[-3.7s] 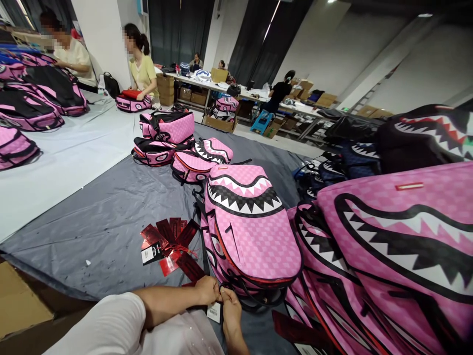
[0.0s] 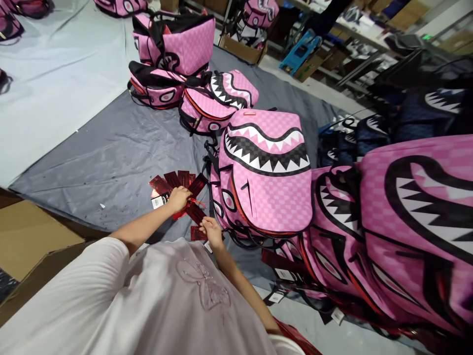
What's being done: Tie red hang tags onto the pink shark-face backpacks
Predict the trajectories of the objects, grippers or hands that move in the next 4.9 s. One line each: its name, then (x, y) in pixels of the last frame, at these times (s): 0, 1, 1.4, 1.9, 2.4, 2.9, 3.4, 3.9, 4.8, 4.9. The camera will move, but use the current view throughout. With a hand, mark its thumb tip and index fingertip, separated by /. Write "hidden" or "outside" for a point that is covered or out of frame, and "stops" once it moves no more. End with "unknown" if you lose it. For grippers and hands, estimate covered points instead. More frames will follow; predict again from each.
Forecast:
red hang tag with barcode label: (202, 238) (209, 241) (215, 242) (216, 248) stops
red hang tag with barcode label: hidden (195, 211) (206, 230) (210, 233) (216, 235) (223, 234) (231, 238) (226, 242) stops
left hand: (188, 197)/(190, 197) (199, 195)/(203, 197) (215, 210)/(216, 213) (220, 215)/(224, 219) (231, 235)/(237, 224) (232, 225)/(234, 225) (232, 233)/(238, 235) (233, 235)/(231, 237) (230, 236)/(228, 239) (230, 236)/(228, 239)
right hand: (202, 220)/(204, 220) (219, 223)/(227, 214) (235, 236)/(238, 227) (240, 233)/(237, 227) (244, 241)/(239, 239) (243, 247)/(239, 249) (246, 243)/(243, 242) (240, 236)/(238, 235) (235, 232)/(233, 232) (235, 233)/(233, 232)

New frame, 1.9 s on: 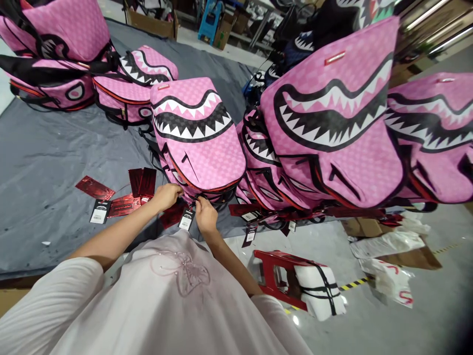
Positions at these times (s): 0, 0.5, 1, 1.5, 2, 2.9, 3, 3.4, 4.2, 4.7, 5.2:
red hang tag with barcode label: (173, 214) (177, 212) (178, 208) (185, 210) (182, 216) stops
left hand: (176, 194)/(182, 196) (187, 206)/(192, 195) (186, 198)/(189, 197) (190, 205)/(197, 204) (193, 206)/(193, 208) stops
right hand: (198, 202)/(197, 198) (204, 207)/(201, 207) (201, 212)/(201, 215) (201, 207)/(202, 208) (196, 203)/(197, 204) stops

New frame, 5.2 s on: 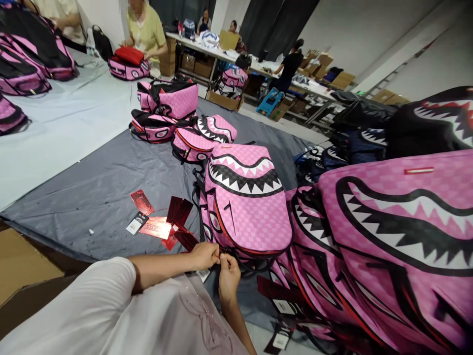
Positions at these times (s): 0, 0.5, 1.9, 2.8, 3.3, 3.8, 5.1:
red hang tag with barcode label: (213, 267) (211, 270) (204, 274) (203, 268) (196, 267) stops
left hand: (218, 259)/(218, 259) (217, 261)/(216, 262) (215, 260)/(216, 262) (207, 246)/(209, 244) (161, 209)/(161, 209) (165, 219)/(167, 221) (181, 229)/(181, 232)
right hand: (224, 256)/(222, 257) (223, 258)/(221, 260) (221, 257)/(219, 260) (220, 257)/(218, 260) (189, 239)/(188, 234) (188, 233)/(185, 233) (189, 232)/(187, 234)

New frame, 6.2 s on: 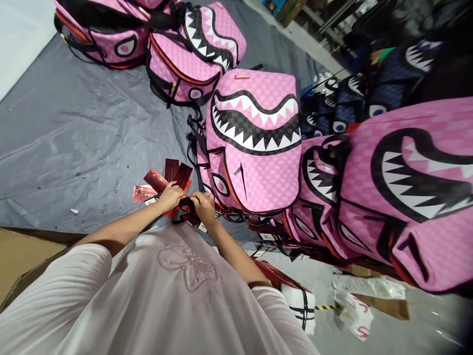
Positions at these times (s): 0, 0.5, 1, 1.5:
bunch of red hang tags: (174, 184) (187, 204) (212, 216) (228, 256)
left hand: (185, 195)/(188, 197) (196, 188)/(197, 187) (204, 193)/(206, 186) (220, 219)/(220, 214)
right hand: (192, 196)/(190, 199) (199, 186)/(196, 188) (213, 186)/(207, 185) (255, 234)/(238, 217)

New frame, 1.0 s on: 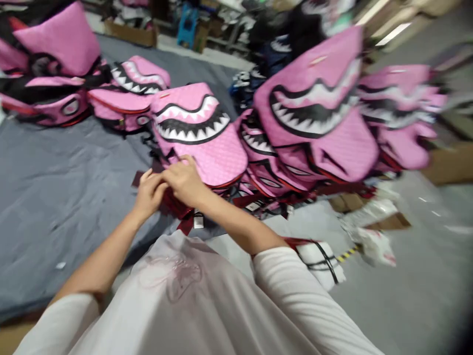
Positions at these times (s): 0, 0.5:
bunch of red hang tags: (169, 197) (185, 216)
left hand: (161, 186)/(165, 183) (181, 200)/(182, 197)
right hand: (164, 177)/(162, 180) (198, 192)/(187, 189)

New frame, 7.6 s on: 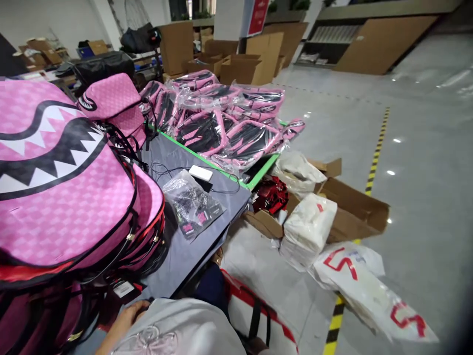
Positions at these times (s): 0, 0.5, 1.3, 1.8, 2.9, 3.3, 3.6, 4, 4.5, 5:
clear plastic bag of labels: (191, 204) (191, 204) (193, 228) (199, 235) (195, 219) (194, 211) stops
small white case: hidden hidden (186, 175) (186, 175) (186, 175) (186, 175) (186, 176) (184, 178) (210, 188) (206, 184)

